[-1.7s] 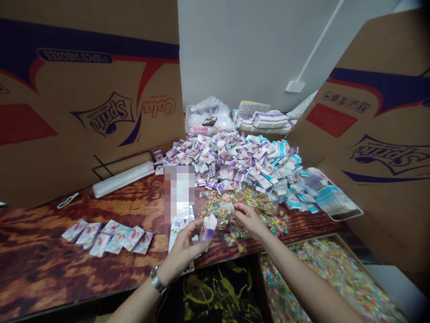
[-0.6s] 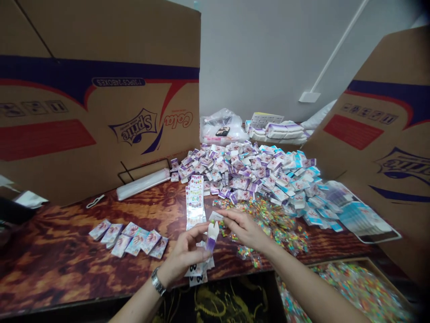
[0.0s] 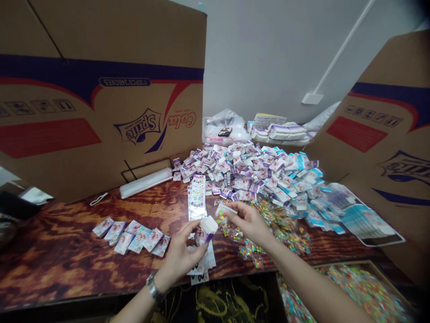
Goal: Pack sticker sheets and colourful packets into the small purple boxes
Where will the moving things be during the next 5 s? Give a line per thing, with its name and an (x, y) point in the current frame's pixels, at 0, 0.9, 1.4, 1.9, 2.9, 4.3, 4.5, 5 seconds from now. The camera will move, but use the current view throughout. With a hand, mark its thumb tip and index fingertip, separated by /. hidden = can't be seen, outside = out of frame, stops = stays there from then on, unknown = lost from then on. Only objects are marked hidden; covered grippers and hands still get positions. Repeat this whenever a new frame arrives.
small purple box: (206, 231) (202, 232) (203, 235) (205, 238) (208, 239) (214, 236) (214, 233) (211, 233)
clear packet of colourful pieces: (222, 214) (214, 227) (211, 230) (213, 231) (213, 230) hidden hidden hidden
left hand: (205, 244)/(205, 222) (200, 243)/(203, 219) (201, 246)/(208, 221) (203, 247)/(207, 223) (207, 250)/(209, 225) (206, 245)/(212, 227) (208, 247)/(216, 229) (207, 245)/(211, 229)
right hand: (225, 212)/(222, 210) (218, 224)/(216, 222) (215, 227)/(212, 225) (216, 229)/(211, 223) (217, 229)/(217, 227) (219, 234)/(216, 224) (215, 236)/(214, 224) (218, 235)/(213, 224)

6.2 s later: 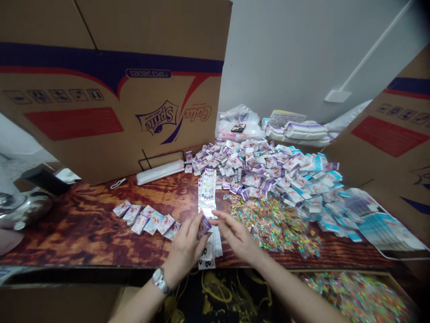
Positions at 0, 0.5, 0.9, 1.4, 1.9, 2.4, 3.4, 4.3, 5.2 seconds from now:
small purple box: (204, 225) (168, 214) stops
sticker sheet: (208, 206) (206, 212) (204, 213) (205, 231) (203, 221) (211, 230) (272, 208) (250, 240) (249, 215)
left hand: (202, 231)/(202, 212) (195, 231)/(197, 217) (210, 239)/(213, 233) (200, 214)/(211, 218) (196, 212)/(214, 217) (215, 234)/(223, 228) (260, 195)/(263, 191) (232, 234)/(233, 225) (237, 230)/(241, 222)
right hand: (219, 225)/(213, 211) (206, 209)/(206, 194) (212, 203)/(208, 200) (220, 232)/(212, 228) (217, 237)/(204, 230) (217, 232)/(212, 224) (274, 216)/(271, 214) (254, 245)/(247, 241) (249, 219)/(243, 219)

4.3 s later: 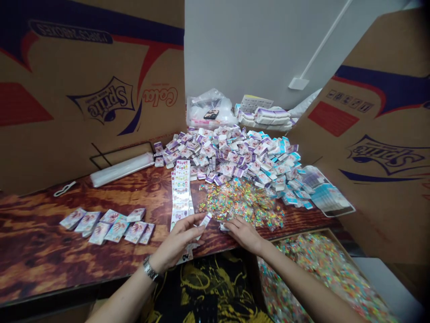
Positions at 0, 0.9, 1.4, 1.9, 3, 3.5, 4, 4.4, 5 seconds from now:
small purple box: (205, 222) (209, 218) (199, 213) (186, 217) (168, 224) (169, 221) (174, 223) (174, 222) (178, 221)
clear packet of colourful pieces: hidden hidden hidden hidden (189, 200) (176, 214) (179, 215) (182, 212) (189, 213)
sticker sheet: (224, 226) (215, 208) (208, 212) (202, 208) hidden hidden hidden hidden hidden
left hand: (204, 226)/(207, 216) (208, 222)/(213, 213) (199, 218)/(203, 209) (182, 216)/(192, 210) (167, 227)/(176, 217) (163, 218)/(176, 219) (180, 228)/(179, 209) (179, 226)/(176, 208) (181, 230)/(179, 209)
right hand: (229, 229)/(224, 226) (222, 207)/(216, 208) (215, 226)/(208, 223) (219, 210)/(214, 197) (188, 201)/(189, 202) (179, 211)/(176, 211) (177, 213)/(183, 209) (184, 209)/(187, 206) (192, 209)/(193, 206)

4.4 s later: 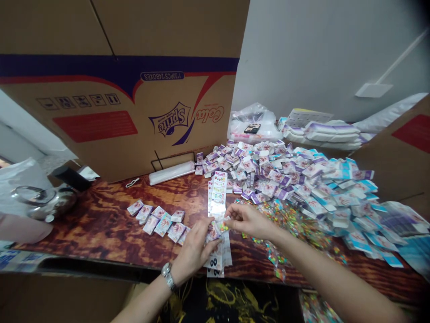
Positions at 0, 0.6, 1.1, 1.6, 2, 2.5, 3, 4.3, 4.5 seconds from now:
small purple box: (213, 234) (217, 235) (217, 233) (218, 229) (222, 226) (222, 225) stops
left hand: (217, 239)/(216, 220) (218, 244)/(219, 223) (212, 240)/(218, 219) (213, 236)/(219, 216) (216, 237)/(224, 221) (213, 235)/(221, 218) (213, 235)/(215, 216) stops
right hand: (225, 224)/(227, 222) (232, 226)/(233, 223) (224, 232)/(225, 231) (226, 224)/(222, 219) (226, 225)/(223, 216) (225, 226)/(221, 216) (222, 224)/(220, 221) (226, 228)/(223, 217) (225, 228)/(222, 217)

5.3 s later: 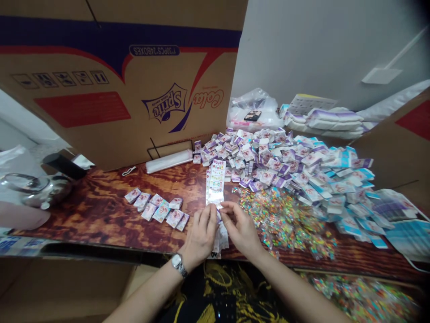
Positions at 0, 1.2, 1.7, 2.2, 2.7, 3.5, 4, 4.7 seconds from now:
small purple box: (218, 215) (184, 209) (178, 208) stops
sticker sheet: (216, 189) (216, 189) (216, 189) (217, 205) (215, 207) (214, 209) (215, 208) (209, 215)
stack of sticker sheets: (215, 198) (215, 198) (215, 198) (218, 208) (220, 207) (206, 196) stops
left hand: (212, 224)/(217, 206) (186, 216)/(184, 200) (187, 219)/(185, 203) (209, 223)/(207, 210) (210, 220)/(208, 210) (200, 216)/(191, 200) (199, 220)/(195, 203) (202, 205)/(212, 209)

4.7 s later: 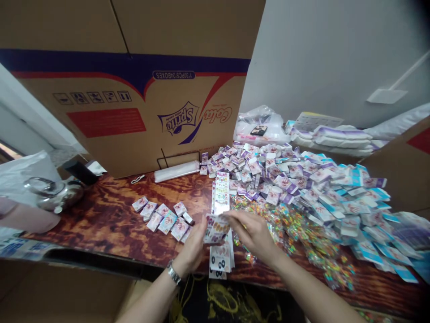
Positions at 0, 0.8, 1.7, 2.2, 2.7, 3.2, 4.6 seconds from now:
small purple box: hidden hidden (200, 230) (206, 230) (201, 222) (208, 227) (221, 235)
sticker sheet: (217, 230) (211, 226) (214, 233) (225, 207) (214, 217) (218, 223) (228, 229)
left hand: (210, 219)/(220, 223) (209, 218)/(218, 219) (216, 239)/(219, 242) (207, 237)/(206, 225) (200, 228)/(202, 213) (206, 233)/(207, 217) (218, 242)/(224, 224)
right hand: (229, 225)/(220, 218) (221, 243)/(208, 238) (222, 235)/(217, 237) (231, 212)/(226, 209) (223, 219)/(218, 214) (256, 231)/(247, 224) (241, 230)/(240, 235)

